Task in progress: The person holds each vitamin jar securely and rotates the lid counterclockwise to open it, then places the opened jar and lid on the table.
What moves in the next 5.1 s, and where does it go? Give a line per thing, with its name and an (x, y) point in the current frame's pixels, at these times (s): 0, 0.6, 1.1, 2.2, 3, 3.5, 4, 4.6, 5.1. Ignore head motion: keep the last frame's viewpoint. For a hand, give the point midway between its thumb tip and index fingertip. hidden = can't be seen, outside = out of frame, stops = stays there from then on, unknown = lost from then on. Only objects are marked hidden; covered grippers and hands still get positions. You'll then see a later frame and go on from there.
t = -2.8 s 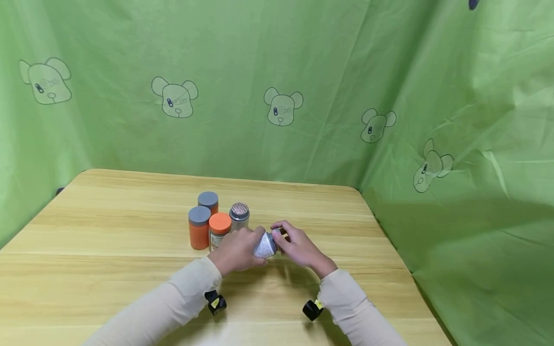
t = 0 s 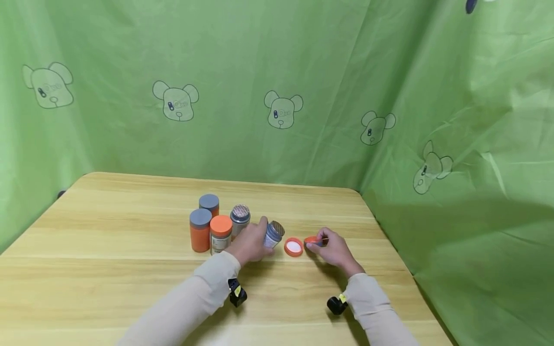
gray vitamin jar with white label: (272, 236) (274, 237) (276, 234) (278, 220) hidden hidden hidden (256, 217) (256, 217)
left hand: (285, 236) (289, 230) (290, 228) (289, 215) (286, 207) (278, 202) (276, 201) (268, 201) (252, 213)
right hand: (326, 242) (325, 243) (324, 246) (324, 247) (324, 248) (324, 249) (323, 248) (325, 241) (321, 231)

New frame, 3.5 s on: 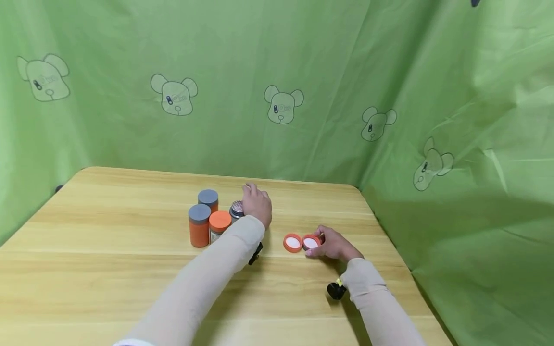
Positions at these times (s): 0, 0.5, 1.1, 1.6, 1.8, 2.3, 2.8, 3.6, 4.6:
labeled vitamin jar with orange top: (216, 236) (216, 236) (216, 236) (216, 236) (216, 236) (222, 239) (221, 238) (223, 242) (237, 242)
orange screw lid: (220, 220) (220, 220) (220, 220) (220, 220) (220, 220) (221, 222) (221, 221) (223, 222) (249, 236)
left hand: (278, 198) (276, 197) (268, 197) (251, 209) (244, 212) (235, 229) (238, 227) (241, 230) (260, 243)
right hand: (323, 246) (323, 244) (324, 238) (320, 228) (313, 228) (307, 231) (306, 233) (307, 234) (299, 232)

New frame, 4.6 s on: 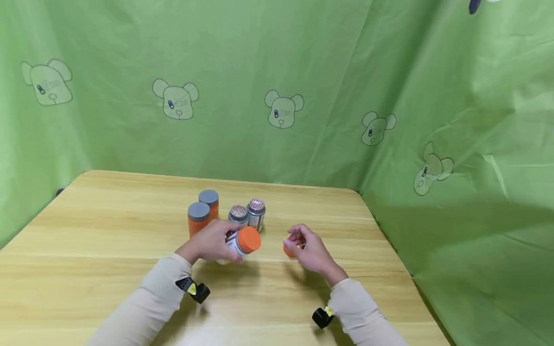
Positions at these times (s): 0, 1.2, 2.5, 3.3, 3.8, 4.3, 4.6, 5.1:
labeled vitamin jar with orange top: (236, 245) (252, 237) (254, 240) stops
orange screw lid: (248, 239) (266, 232) stops
left hand: (259, 247) (274, 237) (274, 240) (273, 244) stops
right hand: (299, 236) (277, 229) stops

